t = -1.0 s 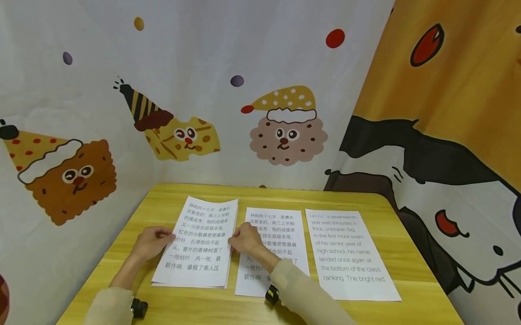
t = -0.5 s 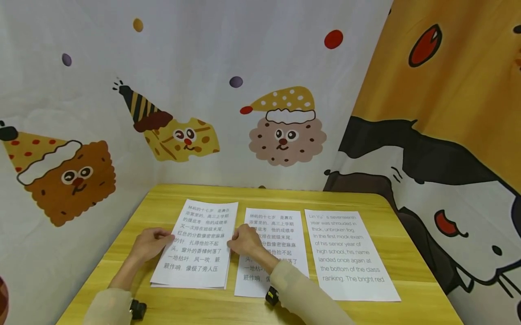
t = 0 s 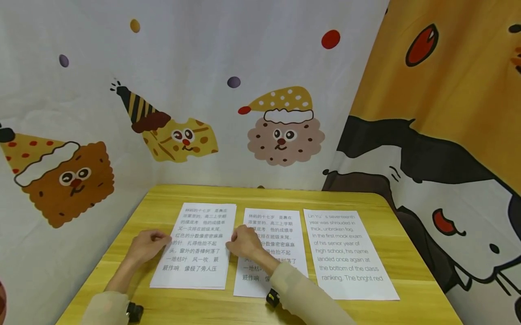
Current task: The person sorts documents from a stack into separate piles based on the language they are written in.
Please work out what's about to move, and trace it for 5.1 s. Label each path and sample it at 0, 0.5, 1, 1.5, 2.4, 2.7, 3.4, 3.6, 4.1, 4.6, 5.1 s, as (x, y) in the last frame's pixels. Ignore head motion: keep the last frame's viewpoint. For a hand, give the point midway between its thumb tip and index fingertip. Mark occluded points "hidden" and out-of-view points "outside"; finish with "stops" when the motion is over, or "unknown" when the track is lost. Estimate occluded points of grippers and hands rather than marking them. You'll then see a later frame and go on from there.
left hand: (168, 239) (172, 234) (196, 229) (221, 233) (247, 243) (247, 244) (246, 248) (246, 248) (245, 247) stops
right hand: (231, 245) (230, 242) (239, 242) (255, 246) (296, 250) (301, 249) (302, 251) (301, 252) (301, 250) stops

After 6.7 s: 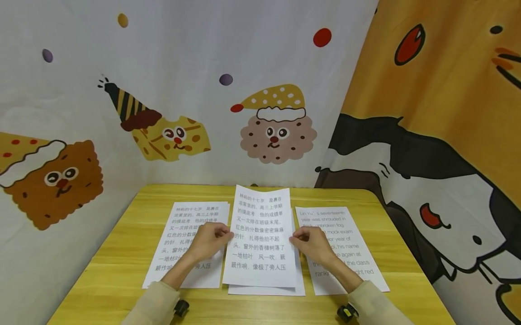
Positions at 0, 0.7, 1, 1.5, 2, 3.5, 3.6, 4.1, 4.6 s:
white sheet with Chinese text: (260, 237) (248, 234) (240, 234) (229, 234) (215, 234) (190, 239) stops
left hand: (233, 236) (221, 235) (213, 235) (199, 235) (186, 235) (162, 235) (162, 236) (162, 238) (161, 241)
right hand: (293, 241) (279, 239) (271, 238) (260, 238) (247, 239) (219, 243) (219, 243) (221, 244) (222, 247)

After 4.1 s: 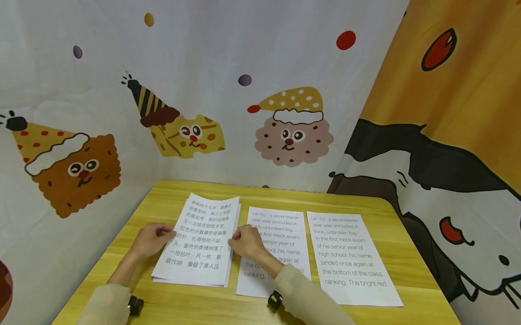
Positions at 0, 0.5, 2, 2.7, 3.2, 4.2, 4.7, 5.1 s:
left hand: (174, 234) (173, 237) (186, 227) (225, 227) (242, 233) (250, 242) (249, 248) (249, 248)
right hand: (231, 243) (232, 247) (236, 241) (253, 243) (271, 245) (305, 251) stops

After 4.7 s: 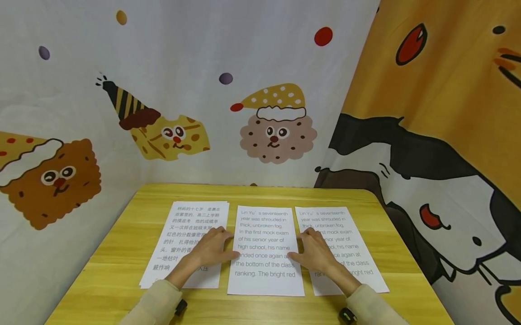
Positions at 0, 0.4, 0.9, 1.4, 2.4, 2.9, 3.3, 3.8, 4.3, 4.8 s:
white sheet with English text: (265, 248) (265, 248) (265, 248) (266, 250) (265, 247) (264, 245) (264, 243) (273, 241) (291, 238) (304, 234)
left hand: (238, 247) (239, 248) (239, 243) (238, 243) (236, 247) (235, 246) (235, 243) (245, 242) (261, 239) (275, 237)
right hand: (295, 249) (295, 249) (295, 245) (293, 244) (293, 247) (294, 246) (296, 243) (305, 240) (321, 236) (336, 234)

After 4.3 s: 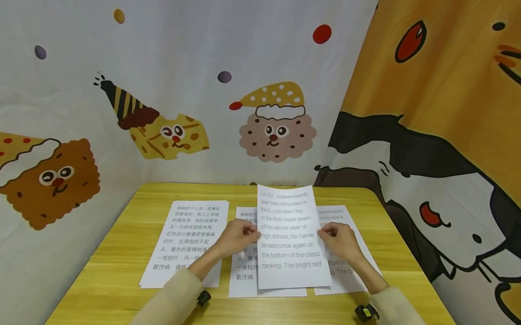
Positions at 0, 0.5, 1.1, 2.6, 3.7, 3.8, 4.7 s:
white sheet with English text: (291, 237) (304, 233) (322, 235) (335, 243) stops
left hand: (261, 238) (274, 236) (294, 238) (308, 246) (305, 248) (305, 247) (302, 240)
right hand: (321, 234) (336, 233) (353, 232) (364, 236) (365, 242) (365, 242) (357, 237)

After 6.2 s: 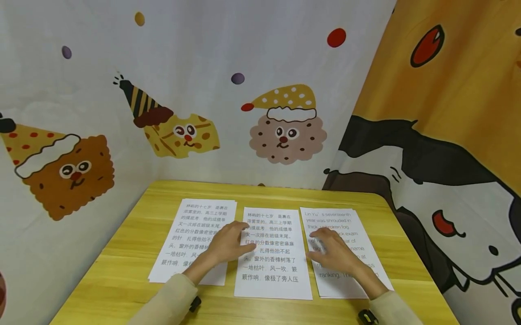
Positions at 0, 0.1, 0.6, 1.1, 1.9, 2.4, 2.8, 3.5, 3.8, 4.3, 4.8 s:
white sheet with Chinese text: (272, 251) (272, 251) (272, 251) (272, 251) (272, 251) (273, 251) (273, 250) (273, 249) (272, 249) (272, 245) (261, 239)
left hand: (253, 237) (252, 238) (247, 240) (246, 244) (247, 245) (245, 241) (246, 240) (248, 244) (247, 244) (245, 240) (235, 232)
right hand: (310, 246) (308, 247) (305, 249) (304, 251) (304, 251) (303, 246) (302, 244) (303, 250) (303, 250) (303, 248) (290, 242)

